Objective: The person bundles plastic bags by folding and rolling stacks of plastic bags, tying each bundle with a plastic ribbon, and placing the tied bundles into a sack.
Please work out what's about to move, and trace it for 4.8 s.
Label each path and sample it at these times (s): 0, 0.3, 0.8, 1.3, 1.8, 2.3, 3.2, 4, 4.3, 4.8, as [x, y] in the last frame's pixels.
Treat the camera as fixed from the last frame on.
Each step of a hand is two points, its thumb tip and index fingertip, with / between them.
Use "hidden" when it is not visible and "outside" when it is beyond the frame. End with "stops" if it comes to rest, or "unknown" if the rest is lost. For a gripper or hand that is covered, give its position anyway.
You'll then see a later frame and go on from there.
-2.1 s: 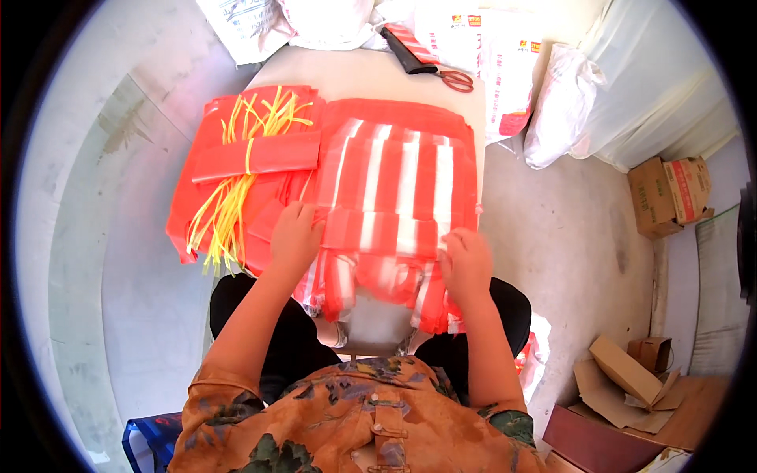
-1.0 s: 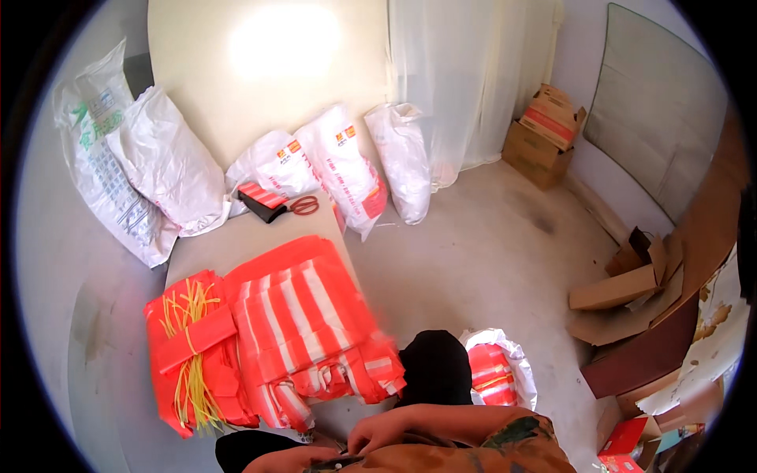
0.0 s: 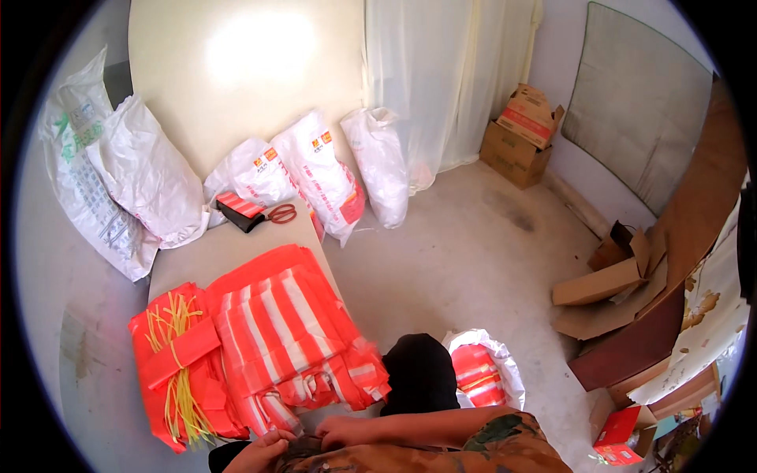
left hand: [280, 440]/[290, 441] [284, 443]/[288, 438] [289, 444]/[292, 434] [298, 438]/[298, 430] [305, 444]/[305, 434] [324, 461]/[333, 457] outside outside outside [274, 400]/[273, 380]
right hand: [327, 447]/[322, 447] [313, 461]/[306, 459] [344, 460]/[333, 457] [372, 449]/[369, 454] [356, 439]/[353, 449] [366, 428]/[359, 436] [347, 454]/[333, 454] [378, 433]/[364, 424] [378, 459]/[364, 457] [325, 374]/[314, 365]

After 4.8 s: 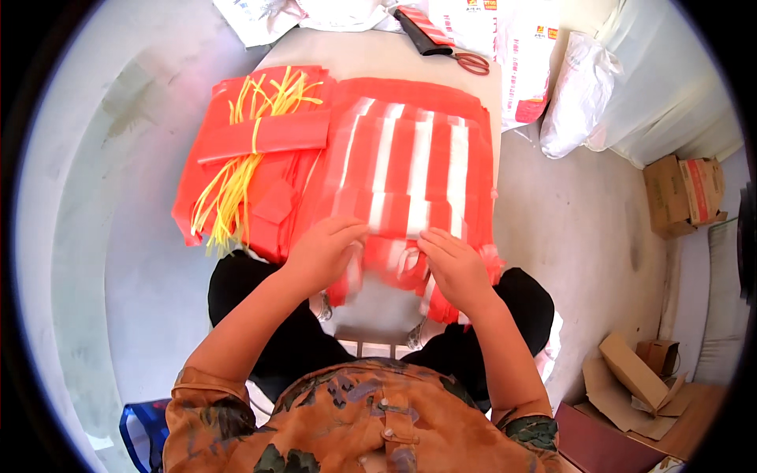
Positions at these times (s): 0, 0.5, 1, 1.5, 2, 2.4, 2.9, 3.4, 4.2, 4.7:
red and white striped plastic bag bundle: [400, 193] [408, 201] [407, 200] [407, 208] [403, 207] [400, 205] [397, 221] [399, 213] [401, 211] [402, 202]
left hand: [350, 250]/[366, 228] [336, 233]/[359, 204] [325, 218]/[340, 204] [333, 181]/[329, 163] [333, 183]/[333, 169] [353, 210]/[361, 177] [332, 225]/[355, 205] [328, 181]/[325, 170] [375, 217]/[388, 192] [364, 202]/[369, 187]
right hand: [430, 259]/[427, 242] [450, 249]/[430, 219] [466, 234]/[454, 217] [473, 197]/[472, 196] [448, 214]/[450, 196] [439, 227]/[423, 200] [457, 241]/[438, 218] [476, 196]/[476, 196] [424, 221]/[411, 192] [470, 195]/[467, 165]

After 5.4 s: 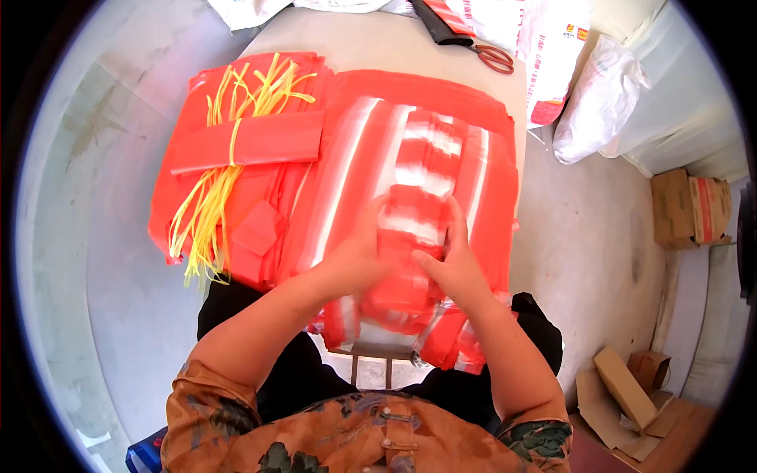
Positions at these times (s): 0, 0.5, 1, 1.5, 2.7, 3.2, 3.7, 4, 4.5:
red and white striped plastic bag bundle: [416, 213] [426, 210] [426, 210] [426, 210] [411, 219] [415, 221] [432, 236] stops
yellow plastic ribbon: hidden hidden hidden hidden [362, 205] [382, 201] [448, 226] [454, 223] [427, 223]
left hand: [398, 264]/[383, 198] [275, 201]/[268, 190] [231, 201]/[223, 198] [227, 195]/[225, 196] [393, 220]/[405, 213] [387, 238]/[382, 206] [349, 204]/[347, 200] [372, 211]/[381, 211] [397, 250]/[409, 239]
right hand: [415, 252]/[449, 197] [426, 259]/[457, 201] [430, 256]/[458, 201] [431, 256]/[459, 201] [432, 252]/[435, 216] [503, 231]/[502, 226] [489, 250]/[491, 258] [505, 219]/[489, 224] [444, 249]/[436, 234]

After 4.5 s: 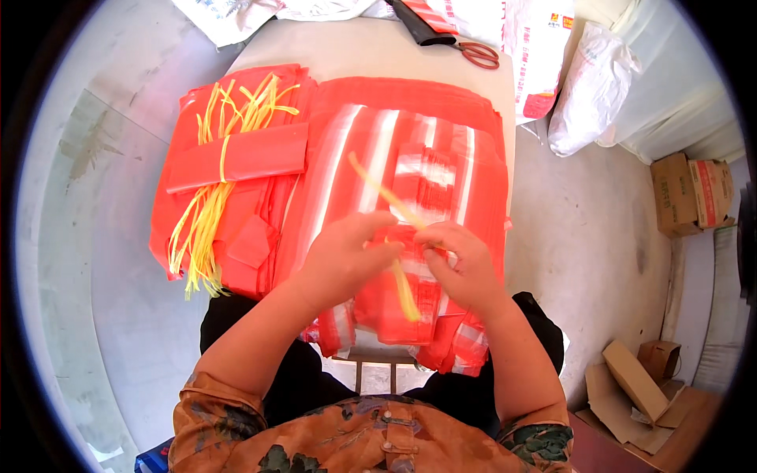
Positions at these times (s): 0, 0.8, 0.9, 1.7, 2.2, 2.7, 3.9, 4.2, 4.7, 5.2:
red and white striped plastic bag bundle: [416, 234] [416, 234] [416, 234] [416, 234] [416, 234] [406, 253] [404, 253] stops
yellow plastic ribbon: [413, 227] [413, 251] [414, 247] [408, 234] [411, 236] [414, 247] [414, 250] [413, 253] [408, 255] [406, 254]
left hand: [384, 256]/[395, 244] [393, 260]/[392, 255] [394, 256]/[393, 251] [377, 231]/[378, 219] [383, 246]/[396, 230] [383, 236]/[362, 183] [404, 260]/[404, 253] [402, 255]/[400, 249] [384, 239]/[378, 237] [386, 262]/[379, 246]
right hand: [431, 252]/[422, 237] [418, 257]/[415, 249] [416, 259]/[417, 255] [441, 226]/[430, 253] [421, 243]/[424, 250] [419, 242]/[412, 242] [422, 251]/[416, 239] [421, 257]/[413, 239] [425, 272]/[417, 270] [429, 267]/[434, 218]

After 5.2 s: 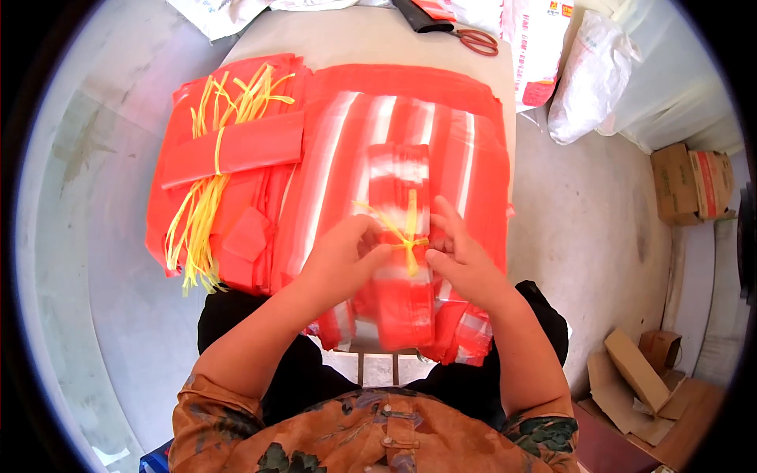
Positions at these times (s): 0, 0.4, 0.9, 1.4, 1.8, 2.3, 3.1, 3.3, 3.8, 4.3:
red and white striped plastic bag bundle: [400, 242] [388, 246] [410, 230] [408, 228] [468, 210] [619, 278] [504, 360] [507, 359] [522, 360] [517, 359]
yellow plastic ribbon: [408, 242] [400, 249] [413, 225] [418, 224] [465, 207] [626, 269] [505, 362] [509, 361] hidden hidden
left hand: [388, 251]/[380, 235] [384, 228]/[383, 216] [380, 219]/[365, 178] [408, 250]/[411, 199] [378, 230]/[372, 178] [355, 211]/[353, 166] [339, 198]/[342, 159] stops
right hand: [432, 256]/[435, 205] [418, 252]/[441, 194] [420, 245]/[442, 192] [419, 249]/[424, 202] [480, 228]/[483, 190] [623, 299]/[642, 268] [503, 383]/[512, 376] [510, 383]/[521, 378] [519, 347]/[536, 339] [521, 344]/[534, 336]

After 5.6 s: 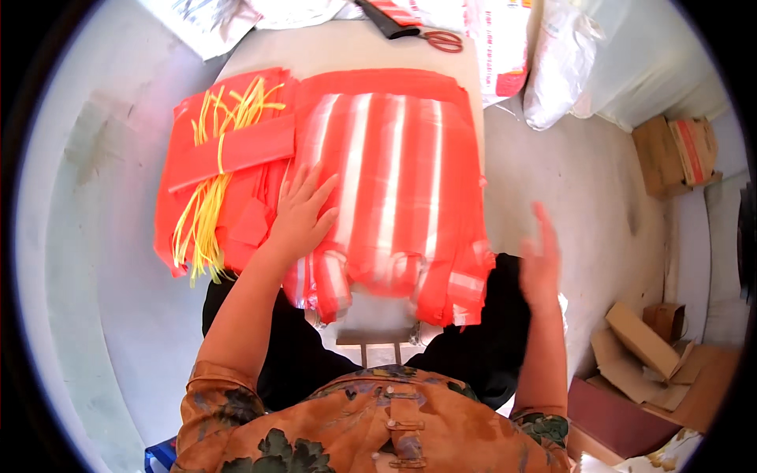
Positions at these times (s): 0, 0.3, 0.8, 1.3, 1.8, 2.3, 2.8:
left hand: [333, 211]/[336, 176] [354, 216]/[361, 181] [358, 211]/[361, 176] [380, 236]/[378, 224] [297, 175]/[305, 171] [309, 181]/[310, 172] [305, 258]/[295, 207]
right hand: [520, 242]/[533, 212] [422, 206]/[417, 174] [391, 279]/[387, 251] [402, 232]/[396, 217] [414, 214]/[408, 207] [420, 211]/[414, 207] [397, 243]/[392, 236]

